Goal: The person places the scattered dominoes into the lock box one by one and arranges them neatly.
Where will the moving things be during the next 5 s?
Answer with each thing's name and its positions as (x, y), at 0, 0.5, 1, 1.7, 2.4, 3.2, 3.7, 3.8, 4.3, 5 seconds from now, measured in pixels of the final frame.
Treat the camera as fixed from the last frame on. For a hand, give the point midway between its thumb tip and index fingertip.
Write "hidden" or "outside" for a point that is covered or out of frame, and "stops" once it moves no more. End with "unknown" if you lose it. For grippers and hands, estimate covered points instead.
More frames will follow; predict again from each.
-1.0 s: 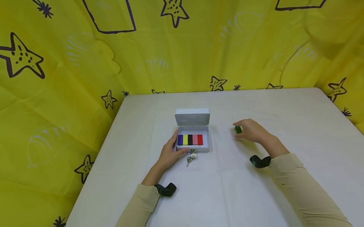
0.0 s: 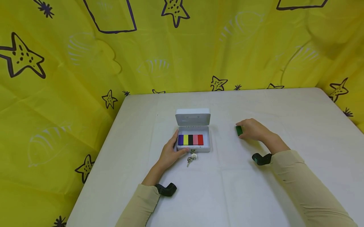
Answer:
green domino: (239, 131) (239, 131) (231, 132) (224, 134) (213, 135) (207, 136) stops
right hand: (240, 131) (240, 132) (233, 133) (225, 135) (215, 136) (208, 138) (207, 138) (207, 139) stops

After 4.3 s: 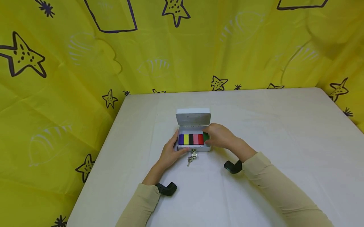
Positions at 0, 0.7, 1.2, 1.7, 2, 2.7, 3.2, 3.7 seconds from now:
right hand: (206, 139) (206, 141) (206, 141) (208, 141) (207, 141) (208, 142) (209, 138) (226, 143)

